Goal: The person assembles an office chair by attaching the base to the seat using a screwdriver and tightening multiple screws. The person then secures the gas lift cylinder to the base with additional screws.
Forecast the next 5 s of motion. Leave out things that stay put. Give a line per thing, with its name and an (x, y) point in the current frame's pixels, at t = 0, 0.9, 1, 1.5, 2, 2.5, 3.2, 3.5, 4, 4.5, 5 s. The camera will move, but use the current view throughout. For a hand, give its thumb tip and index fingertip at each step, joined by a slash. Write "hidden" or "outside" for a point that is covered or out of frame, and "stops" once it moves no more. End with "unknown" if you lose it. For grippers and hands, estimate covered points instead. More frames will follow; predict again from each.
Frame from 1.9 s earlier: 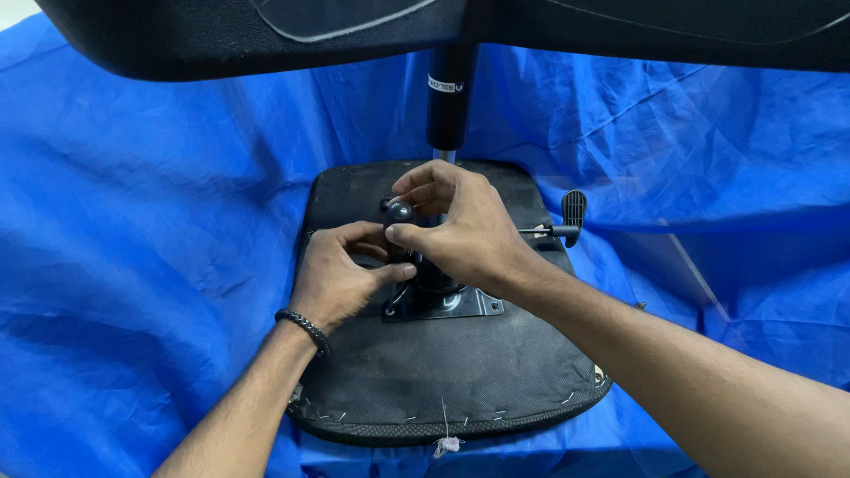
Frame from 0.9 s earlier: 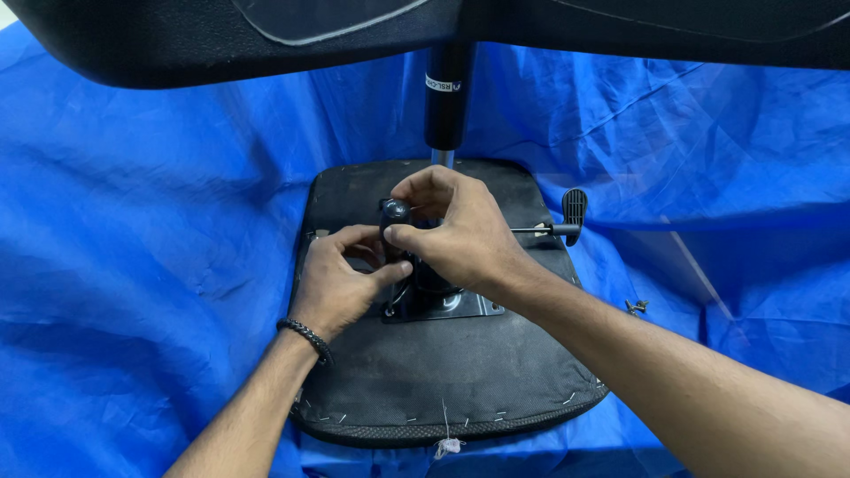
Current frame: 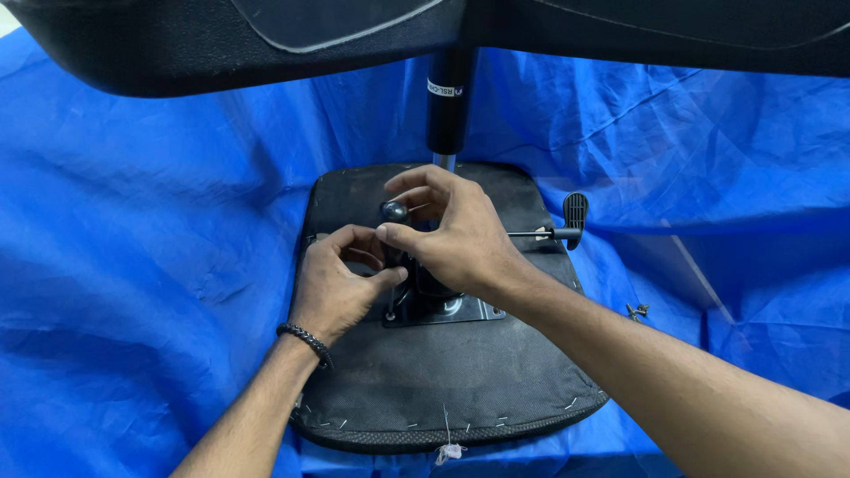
right hand: (388, 234)/(394, 192) (382, 245)/(384, 214) (394, 238)/(393, 196) (400, 233)/(401, 189) (397, 231)/(393, 193) (396, 234)/(394, 196) (383, 238)/(399, 203) (398, 242)/(380, 203) (399, 237)/(387, 204) (390, 230)/(398, 194) (392, 232)/(393, 186)

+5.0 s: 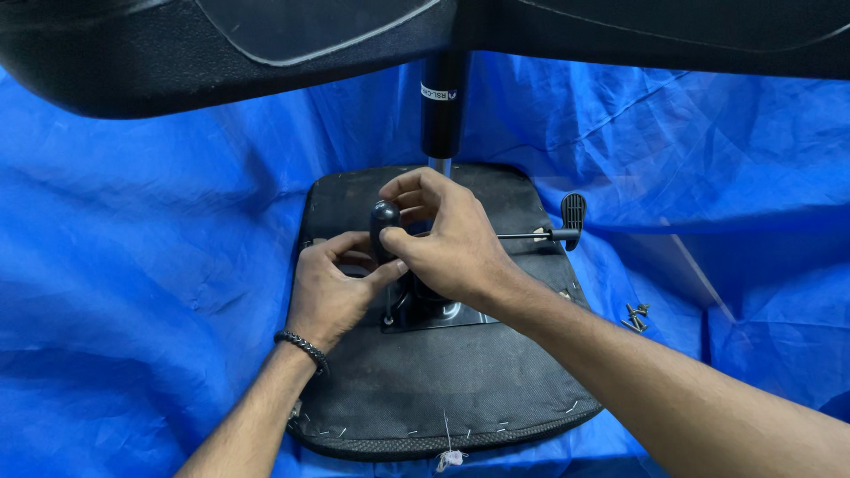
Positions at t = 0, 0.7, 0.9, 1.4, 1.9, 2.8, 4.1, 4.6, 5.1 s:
right hand: (388, 237)/(389, 190) (380, 249)/(386, 205) (377, 238)/(374, 211) (378, 242)/(373, 212) (384, 243)/(381, 213) (377, 239)/(376, 208) (392, 240)/(384, 198) (380, 235)/(382, 200) (387, 244)/(384, 213)

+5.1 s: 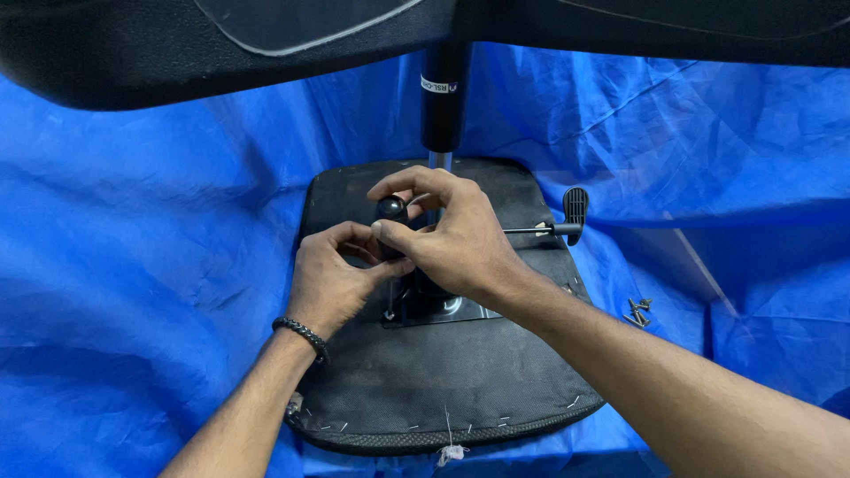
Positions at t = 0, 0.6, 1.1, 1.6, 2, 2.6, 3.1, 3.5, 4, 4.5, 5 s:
right hand: (389, 237)/(385, 206) (392, 222)/(390, 176) (390, 219)/(384, 173) (386, 222)/(380, 180) (392, 230)/(372, 190) (376, 234)/(373, 199) (381, 225)/(379, 190) (378, 230)/(375, 193) (382, 229)/(374, 189) (367, 228)/(359, 193) (388, 224)/(376, 184)

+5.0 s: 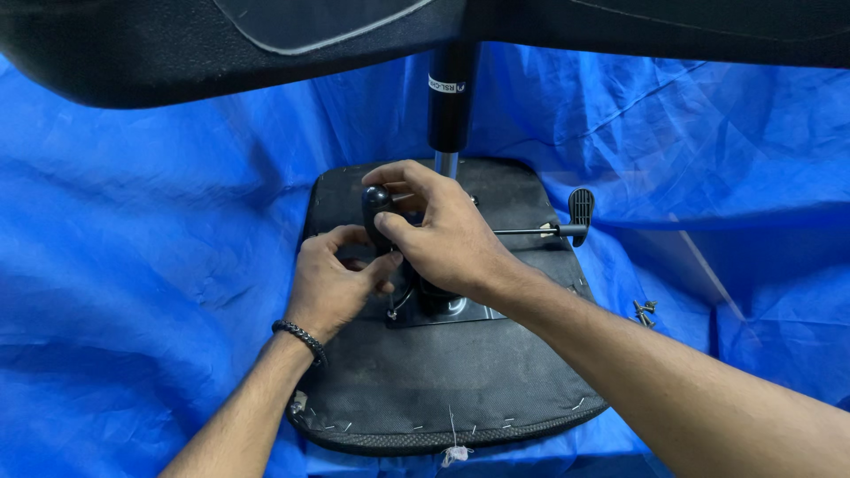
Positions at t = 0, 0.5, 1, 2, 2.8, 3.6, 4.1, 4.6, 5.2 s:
black-handled screwdriver: (382, 242) (384, 245) (381, 245) (386, 249) (386, 244) (387, 243) (387, 241) (395, 244) (404, 248)
left hand: (400, 258)/(384, 245) (404, 257)/(382, 243) (406, 262)/(381, 253) (406, 263)/(386, 252) (402, 259)/(389, 247) (402, 261)/(386, 245) (404, 264)/(388, 248) (417, 278)/(387, 253) (397, 318)/(391, 310)
right hand: (389, 225)/(377, 184) (387, 220)/(374, 175) (383, 225)/(371, 183) (372, 224)/(378, 179) (383, 229)/(380, 187) (377, 219)/(386, 179) (385, 220)/(388, 173) (395, 221)/(386, 181) (409, 220)/(397, 185)

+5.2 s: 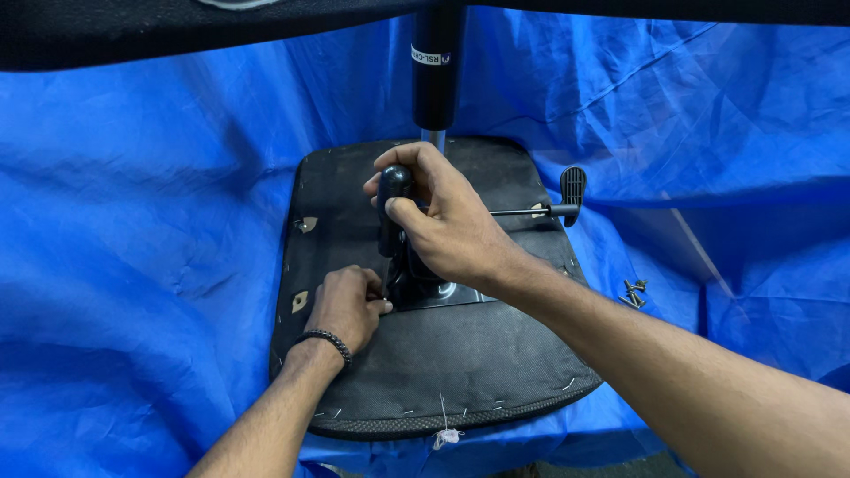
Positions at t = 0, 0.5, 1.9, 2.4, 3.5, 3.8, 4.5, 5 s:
black-handled screwdriver: (390, 232) (461, 196) (713, 380) (713, 364) (661, 276) (590, 259) (398, 214) (371, 159)
metal screw: (385, 301) hidden (635, 306) hidden hidden hidden hidden hidden
left hand: (387, 304)/(381, 296) (420, 289)/(410, 285) (623, 340)/(610, 312) (669, 327)/(651, 304) (676, 304)/(656, 301) (620, 322)/(617, 315) (406, 251)/(402, 251) (383, 200)/(373, 184)
right hand: (395, 203)/(382, 167) (485, 145)/(481, 105) (645, 317)/(652, 320) (652, 305)/(660, 315) (609, 214)/(610, 225) (554, 198)/(550, 197) (380, 184)/(413, 187) (355, 137)/(375, 106)

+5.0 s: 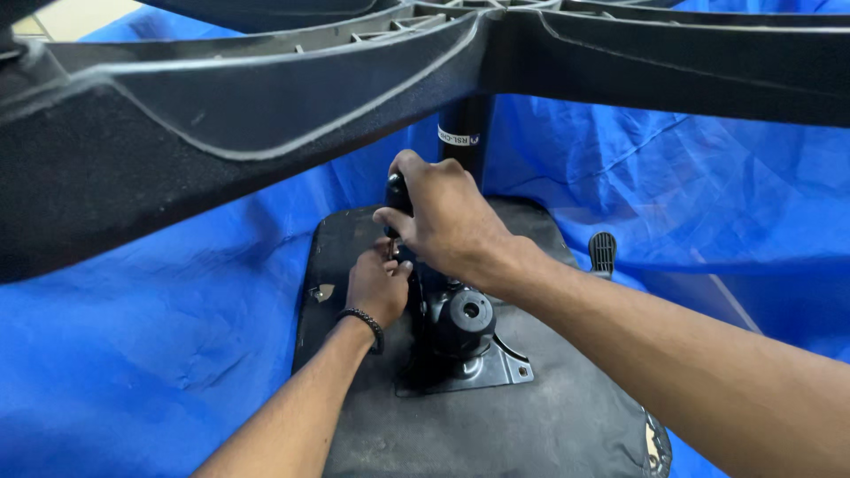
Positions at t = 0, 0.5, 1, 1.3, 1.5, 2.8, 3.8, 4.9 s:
black-handled screwdriver: (396, 228) (395, 228) (397, 213) (407, 217) (409, 214) stops
left hand: (406, 266)/(396, 248) (406, 236)/(405, 240) (408, 220)/(402, 224) (416, 227)/(409, 234) (416, 228)/(419, 223) (409, 229)/(416, 226) (414, 227)/(408, 218) (416, 223)/(398, 222)
right hand: (383, 215)/(403, 182) (496, 245)/(490, 241) (469, 217)/(463, 204) (441, 220)/(426, 173) (426, 207)/(419, 175) (421, 195)/(402, 172) (405, 199)/(403, 178) (400, 201)/(396, 174)

